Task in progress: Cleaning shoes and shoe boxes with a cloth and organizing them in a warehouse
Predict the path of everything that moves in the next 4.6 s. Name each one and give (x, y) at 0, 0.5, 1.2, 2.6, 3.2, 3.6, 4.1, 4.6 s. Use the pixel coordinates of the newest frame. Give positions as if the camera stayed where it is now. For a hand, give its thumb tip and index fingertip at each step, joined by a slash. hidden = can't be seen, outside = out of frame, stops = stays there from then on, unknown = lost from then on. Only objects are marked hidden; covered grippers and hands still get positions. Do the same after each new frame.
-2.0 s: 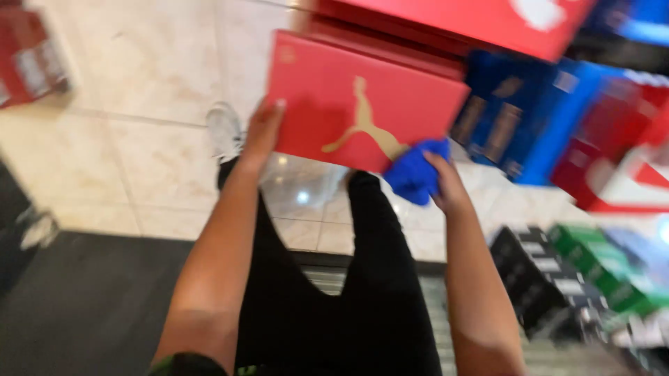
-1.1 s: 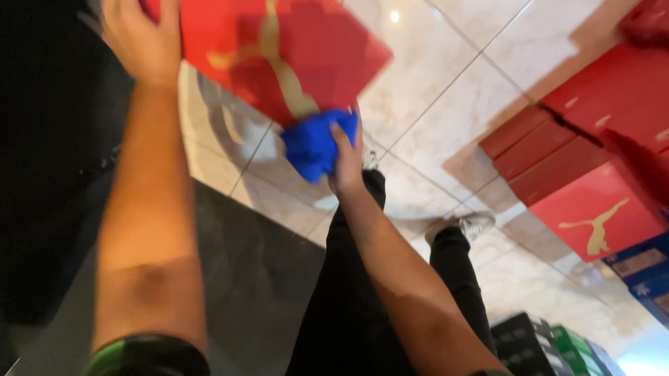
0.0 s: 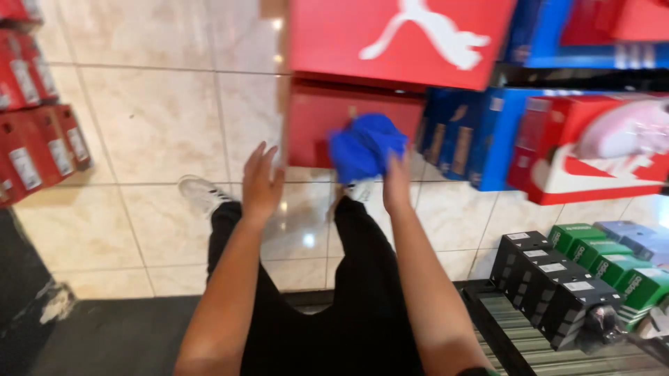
blue cloth: (366, 148) (341, 139) (305, 117) (320, 195) (286, 102) (281, 136) (353, 202) (307, 210)
red Puma shoe box with gold logo: (340, 125) (340, 125) (357, 135) (360, 135) (358, 135) (368, 139) (369, 155) (362, 175)
left hand: (279, 169)/(271, 147) (297, 139)/(274, 127) (309, 146)/(289, 136) (304, 151)/(276, 143) (286, 96)/(290, 91) (281, 134)/(284, 131) (356, 213)/(356, 185) (299, 198)/(296, 192)
right hand: (374, 153)/(400, 136) (330, 148)/(332, 127) (293, 88)/(295, 75) (333, 187)/(330, 181) (347, 132)/(367, 90) (358, 145)/(371, 107) (344, 231)/(353, 182) (316, 216)/(316, 198)

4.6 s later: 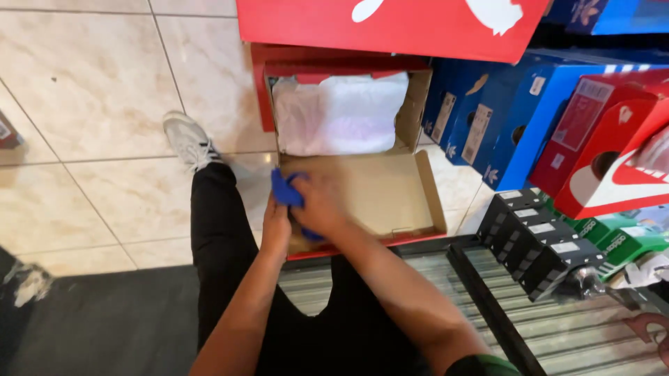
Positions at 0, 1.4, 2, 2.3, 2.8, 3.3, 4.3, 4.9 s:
blue cloth: (290, 196) (399, 154) (336, 207) (154, 291) outside outside (346, 108) (303, 107)
red Puma shoe box with gold logo: (353, 157) (339, 120) (253, 154) outside outside outside hidden hidden
left hand: (278, 188)/(275, 177) (278, 109)/(260, 96) (124, 159)/(144, 140) outside outside outside (264, 144)/(250, 126) (271, 109)/(249, 88)
right hand: (301, 204)/(299, 182) (395, 145)/(405, 121) (327, 199)/(328, 176) (135, 275)/(138, 239) outside outside (353, 103)/(384, 97) (290, 129)/(297, 96)

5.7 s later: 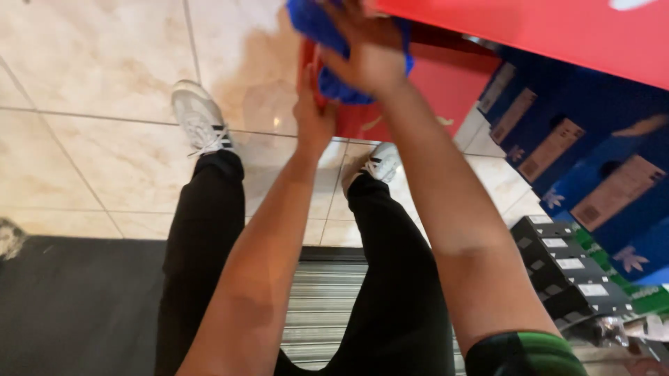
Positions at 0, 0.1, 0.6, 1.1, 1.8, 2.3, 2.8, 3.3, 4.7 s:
blue cloth: (340, 50) (361, 65) (450, 129) (346, 150) (322, 39) (318, 56) (449, 192) (418, 157) outside
red Puma shoe box with gold logo: (397, 92) (398, 90) (392, 94) (417, 80) (409, 85) (421, 86) (408, 128) (414, 128) (151, 94)
left hand: (334, 95)/(307, 66) (333, 95)/(307, 65) (345, 89)/(322, 57) (342, 103)/(318, 82) (320, 17)/(323, 15) (313, 66)/(314, 49) (457, 200)/(464, 200) (403, 150)/(413, 147) outside
right hand: (325, 54)/(324, 4) (354, 81)/(351, 35) (463, 118)/(457, 122) (362, 137)/(350, 130) (434, 90)/(515, 62) (519, 100)/(542, 91) (512, 198)/(506, 178) (524, 194)/(511, 172) (268, 179)/(261, 128)

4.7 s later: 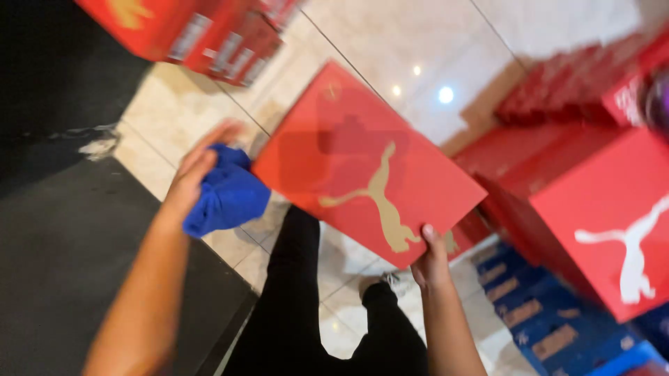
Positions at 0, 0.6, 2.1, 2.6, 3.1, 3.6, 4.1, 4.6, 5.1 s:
blue cloth: (228, 193) (123, 100) (441, 250) (432, 221) (429, 191) (467, 229) (407, 252) (389, 244) (396, 208)
red Puma shoe box with gold logo: (368, 167) outside hidden hidden hidden hidden hidden hidden hidden
red Puma shoe box with gold logo: (465, 232) (465, 232) (465, 232) (436, 226) (435, 229) (435, 224) (441, 225) (446, 230) (442, 226)
left hand: (227, 164)/(238, 132) (102, 42)/(73, 31) (397, 225)/(394, 222) (405, 203)/(406, 190) (414, 203)/(413, 189) (410, 201)/(412, 187) (417, 203)/(418, 189) (420, 219)/(425, 202) (399, 195)/(399, 190)
right hand: (426, 224)/(417, 207) outside/(238, 27) (433, 254)/(447, 250) (431, 231)/(445, 218) (428, 191)/(432, 182) (470, 233)/(485, 231) (425, 259)/(421, 258) (395, 240)/(395, 244) (444, 219)/(462, 209)

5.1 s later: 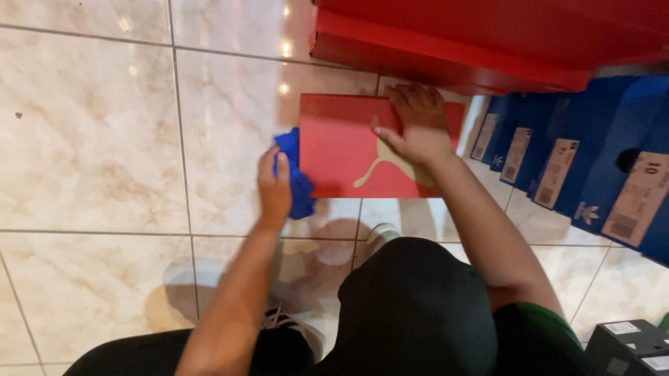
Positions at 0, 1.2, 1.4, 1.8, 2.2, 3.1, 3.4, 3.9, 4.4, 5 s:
blue cloth: (296, 175) (362, 184) (319, 221) (301, 205) (348, 209) (327, 239) (508, 145) (397, 175) (373, 189) (340, 187)
red Puma shoe box with gold logo: (376, 146) (401, 160) (369, 164) (335, 171) (325, 189) (321, 198) (292, 183) (318, 160) (284, 160) (221, 179)
left hand: (280, 154)/(278, 148) (351, 147)/(355, 116) (338, 172)/(344, 156) (278, 192)/(288, 145) (290, 296)/(273, 277) (306, 292)/(298, 283) (265, 245)/(261, 211) (246, 159)/(259, 157) (231, 164)/(220, 145) (146, 194)/(152, 169)
right hand: (372, 133)/(386, 93) (396, 240)/(405, 232) (365, 252)/(360, 232) (317, 240)/(302, 130) (356, 187)/(320, 160) (338, 242)/(308, 237) (457, 224)/(433, 212) (379, 153)/(394, 139) (358, 162)/(374, 155) (294, 169)/(308, 158)

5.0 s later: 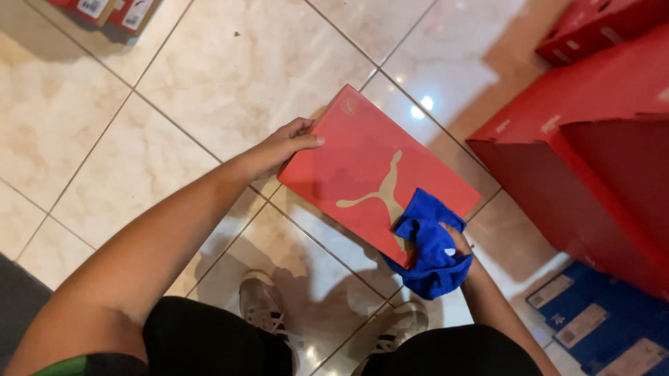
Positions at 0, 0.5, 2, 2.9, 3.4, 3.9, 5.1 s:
blue cloth: (431, 245) (379, 209) (240, 202) (154, 156) (106, 187) (184, 170) hidden
red Puma shoe box with gold logo: (376, 175) (291, 156) (136, 128) (99, 31) (91, 10) outside outside
left hand: (333, 148)/(329, 131) (233, 146)/(233, 133) (157, 175)/(153, 176) (120, 71)/(101, 74) (110, 60)/(91, 62) (102, 181)/(163, 130) unknown
right hand: (409, 205)/(412, 204) (370, 230)/(374, 221) (224, 176)/(231, 173) (145, 127)/(149, 117) (96, 179)/(84, 156) (192, 164)/(198, 141) unknown

